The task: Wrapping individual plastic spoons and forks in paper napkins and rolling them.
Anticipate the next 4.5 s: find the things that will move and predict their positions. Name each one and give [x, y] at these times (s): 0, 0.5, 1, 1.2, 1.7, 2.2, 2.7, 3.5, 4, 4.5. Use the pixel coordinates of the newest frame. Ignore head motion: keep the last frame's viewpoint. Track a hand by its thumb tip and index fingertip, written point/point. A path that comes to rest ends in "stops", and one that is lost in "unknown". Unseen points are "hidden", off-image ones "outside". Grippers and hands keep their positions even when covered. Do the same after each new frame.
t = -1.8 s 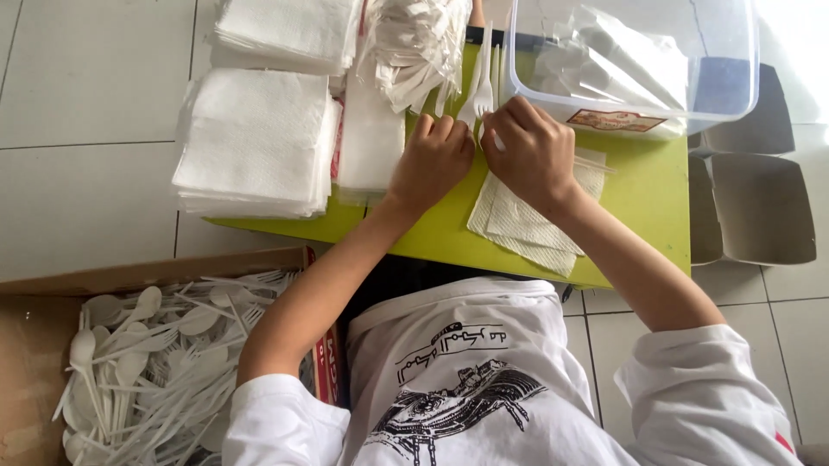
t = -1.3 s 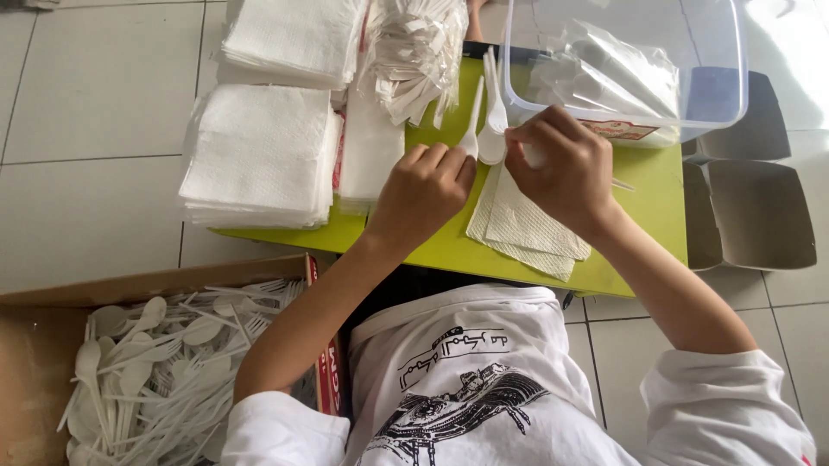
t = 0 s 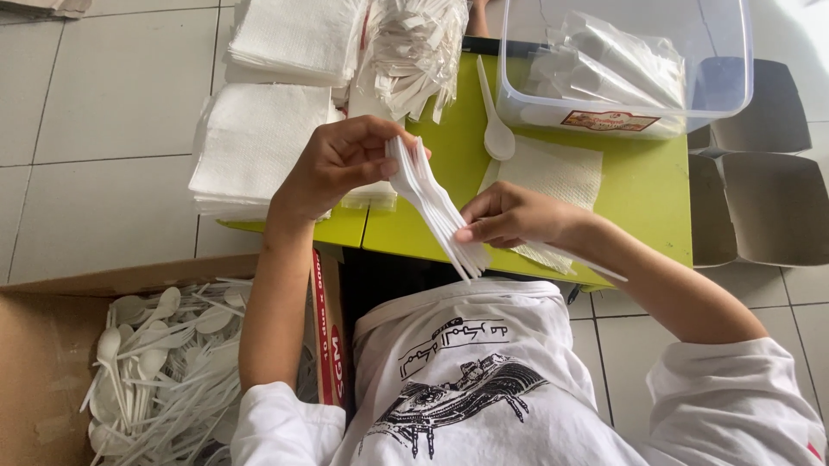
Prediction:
stack of white plastic forks: [435, 207] [434, 231] [440, 242] [446, 238] [461, 254] [406, 186] [436, 164] [452, 186] [452, 122] [454, 99]
small bunch of white plastic spoons: [570, 258] [546, 277] [545, 305] [566, 309] [566, 300] [630, 256] [622, 215] [645, 232] [650, 240] [642, 246]
left hand: [391, 172]/[404, 145] [404, 178]/[415, 149] [408, 199]/[425, 163] [401, 205]/[433, 166] [425, 241]/[445, 194] [381, 195]/[377, 179] [427, 203]/[432, 207] [438, 249]/[449, 236] [447, 159]/[458, 158] [439, 134]/[460, 129]
right hand: [466, 238]/[451, 242] [451, 258]/[475, 278] [464, 267]/[449, 299] [470, 268]/[458, 293] [489, 280]/[475, 310] [598, 199]/[542, 176] [593, 159]/[590, 150] [630, 178]/[625, 174] [636, 186]/[630, 184] [633, 194]/[626, 193]

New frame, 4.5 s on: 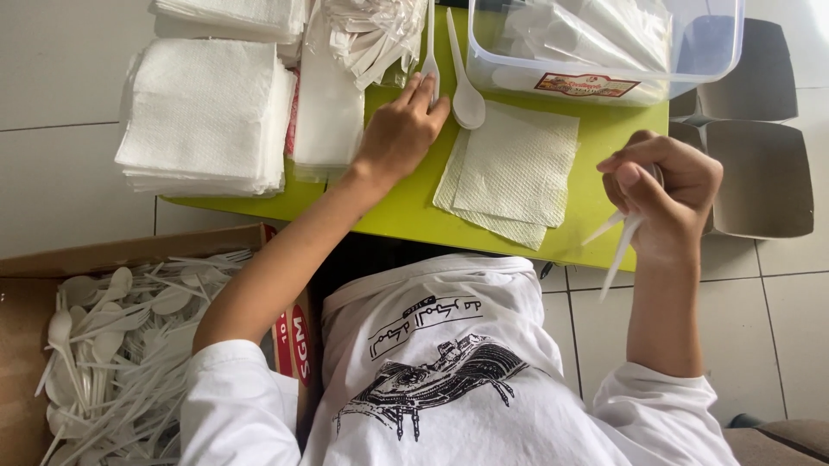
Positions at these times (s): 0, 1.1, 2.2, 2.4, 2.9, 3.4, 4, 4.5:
small bunch of white plastic spoons: [627, 227] [515, 165] [492, 109] [472, 92] [450, 99] [454, 105] hidden hidden
stack of white plastic spoons: [466, 93] [466, 93] [469, 96] [459, 102] [454, 117] [452, 115] [455, 94] [450, 87]
white paper napkin: [516, 164] [516, 164] [516, 164] [516, 164] [516, 164] [516, 164] [516, 164] [516, 194]
white paper napkin: [479, 217] [479, 217] [479, 217] [479, 217] [479, 217] [479, 217] [479, 217] [508, 215]
left hand: [417, 102]/[439, 97] [468, 166]/[460, 192] [460, 124]/[466, 126] [459, 136]/[455, 140] [449, 150]/[450, 144] [447, 150]/[446, 142] [455, 159]/[452, 151] [462, 220]/[461, 193]
right hand: [620, 170]/[612, 169] [524, 185]/[546, 141] [530, 140]/[519, 148] [486, 124]/[486, 132] [467, 136]/[469, 137] [471, 136]/[474, 137] [460, 125]/[465, 127] [545, 164]/[539, 138]

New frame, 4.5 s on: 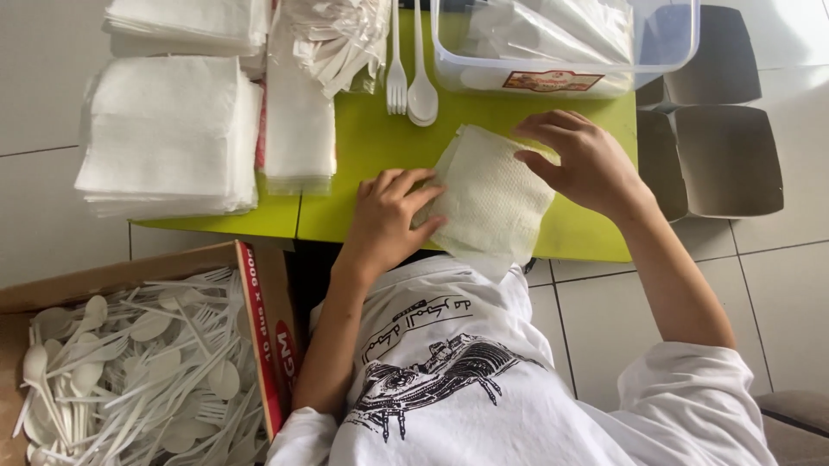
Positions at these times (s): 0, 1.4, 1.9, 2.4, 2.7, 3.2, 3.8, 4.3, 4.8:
white paper napkin: [492, 192] [474, 201] [461, 189] [481, 230] [463, 185] [448, 195] [521, 313] [454, 210] [444, 212]
white paper napkin: [484, 214] [473, 210] [464, 223] [475, 233] [459, 198] [448, 202] [437, 188] [455, 212] [449, 217]
left hand: [444, 219]/[441, 193] [467, 162]/[470, 152] [424, 171]/[434, 152] [409, 170]/[442, 152] [406, 179]/[398, 186] [398, 184]/[398, 168] [406, 177]/[420, 173] [419, 192]/[432, 188] [413, 183]/[432, 183]
right hand: [522, 158]/[514, 132] [500, 157]/[501, 135] [511, 207]/[517, 198] [450, 147]/[440, 140] [483, 128]/[481, 72] [501, 161]/[508, 148] [540, 262]/[525, 262] [441, 167]/[422, 137] [434, 163]/[432, 152]

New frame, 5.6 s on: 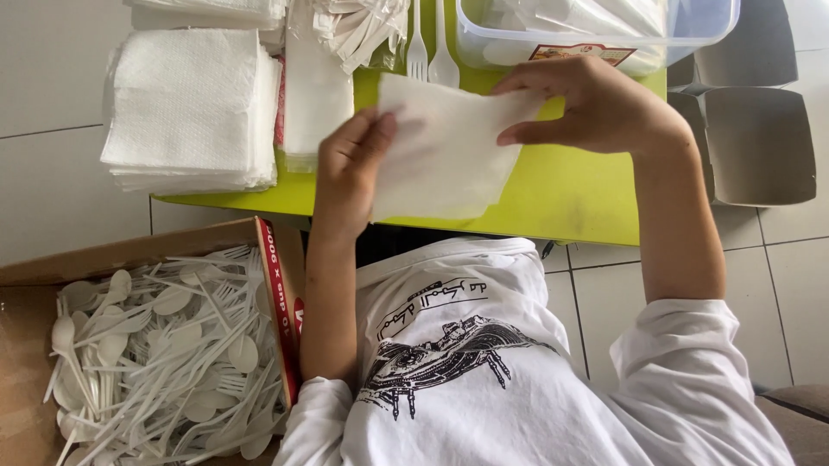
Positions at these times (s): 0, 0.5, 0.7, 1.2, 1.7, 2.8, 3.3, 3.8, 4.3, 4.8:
white paper napkin: [447, 145] [430, 136] [432, 139] [437, 137] [445, 117] [460, 122] [505, 153] [515, 153] [552, 158] [522, 149]
white paper napkin: [438, 162] [427, 157] [429, 157] [437, 144] [443, 123] [460, 127] [500, 158] [507, 155] [537, 155] [511, 147]
left hand: [390, 127]/[403, 111] [364, 117]/[380, 106] [367, 118]/[381, 104] [366, 119]/[377, 99] [369, 110]/[378, 84] [407, 129]/[361, 58] [450, 169]/[475, 106] [491, 203]/[489, 160] [495, 213]/[490, 190] [456, 179]/[447, 158]
right hand: [508, 144]/[501, 98] [494, 118]/[507, 96] [491, 130]/[492, 96] [502, 107]/[505, 79] [530, 73]/[538, 47] [524, 113]/[525, 97] [562, 147]/[573, 91] [531, 224]/[523, 190] [526, 233]/[528, 206] [508, 196]/[500, 184]

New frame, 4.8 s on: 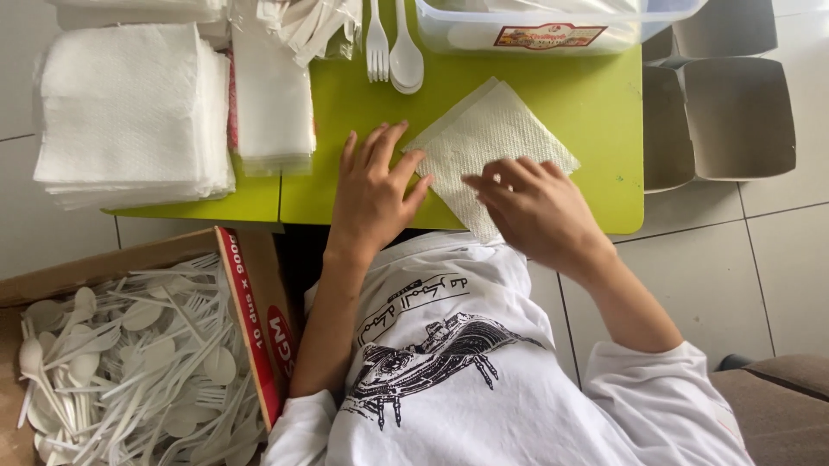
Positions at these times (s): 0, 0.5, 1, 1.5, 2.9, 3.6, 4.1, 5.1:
white paper napkin: [492, 145] [492, 127] stops
white paper napkin: [482, 142] [476, 123] stops
white plastic spoon: hidden [402, 41] [407, 39] [404, 17] [437, 151] [489, 147] [485, 192] [486, 183]
white plastic fork: hidden hidden [381, 31] [374, 41] [455, 139] [491, 152] [485, 196] [486, 185]
left hand: [431, 177]/[421, 156] [413, 165]/[397, 149] [376, 81]/[383, 61] [372, 98]/[379, 84] [429, 154]/[419, 111] [486, 205]/[473, 183] [475, 198]/[481, 189] [459, 188]/[469, 183]
right hand: [482, 193]/[474, 181] [416, 73]/[403, 64] [414, 78]/[407, 75] [426, 57]/[417, 50] [451, 190]/[445, 166] [521, 165]/[516, 147] [492, 199]/[487, 195] [539, 183]/[532, 178]

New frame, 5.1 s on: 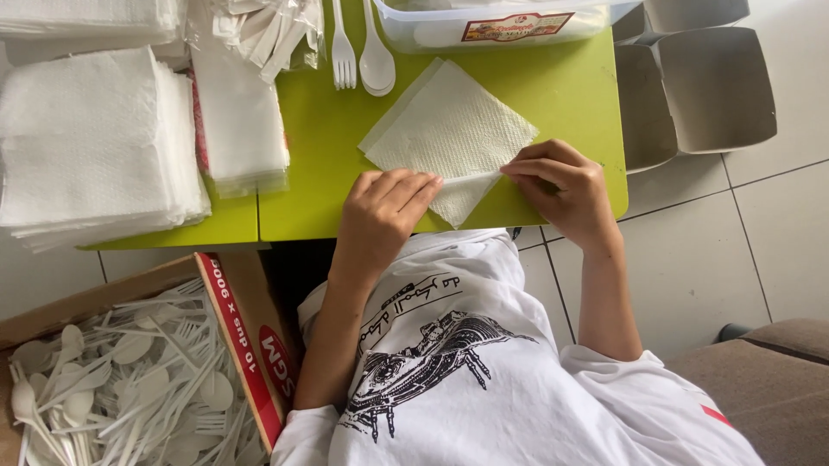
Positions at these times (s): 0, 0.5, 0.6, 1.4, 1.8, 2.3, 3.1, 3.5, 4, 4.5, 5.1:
white plastic spoon: [460, 180] [463, 180] [462, 178] [456, 185] [446, 187] [438, 186] [448, 183] [447, 182] [445, 185] [446, 181] [439, 183]
white plastic fork: [460, 183] [463, 183] [462, 180] [456, 187] [446, 189] [438, 189] [448, 186] [447, 185] [445, 187] [446, 183] [439, 185]
left hand: [432, 188]/[442, 183] [432, 193]/[439, 187] [435, 193]/[440, 188] [418, 202]/[434, 188] [415, 203]/[435, 187] [408, 205]/[436, 185] [403, 206]/[433, 186] [403, 206]/[433, 186] [404, 205]/[434, 186] [400, 204]/[443, 170] [408, 204]/[433, 182]
right hand: [513, 175]/[506, 171] [526, 175]/[505, 169] [527, 173]/[503, 167] [492, 206]/[496, 175] [446, 252]/[456, 170] [453, 226]/[443, 192] [470, 211]/[460, 166] [474, 197]/[465, 159] [472, 195]/[464, 177] [465, 174]/[460, 167] [470, 184]/[459, 180]

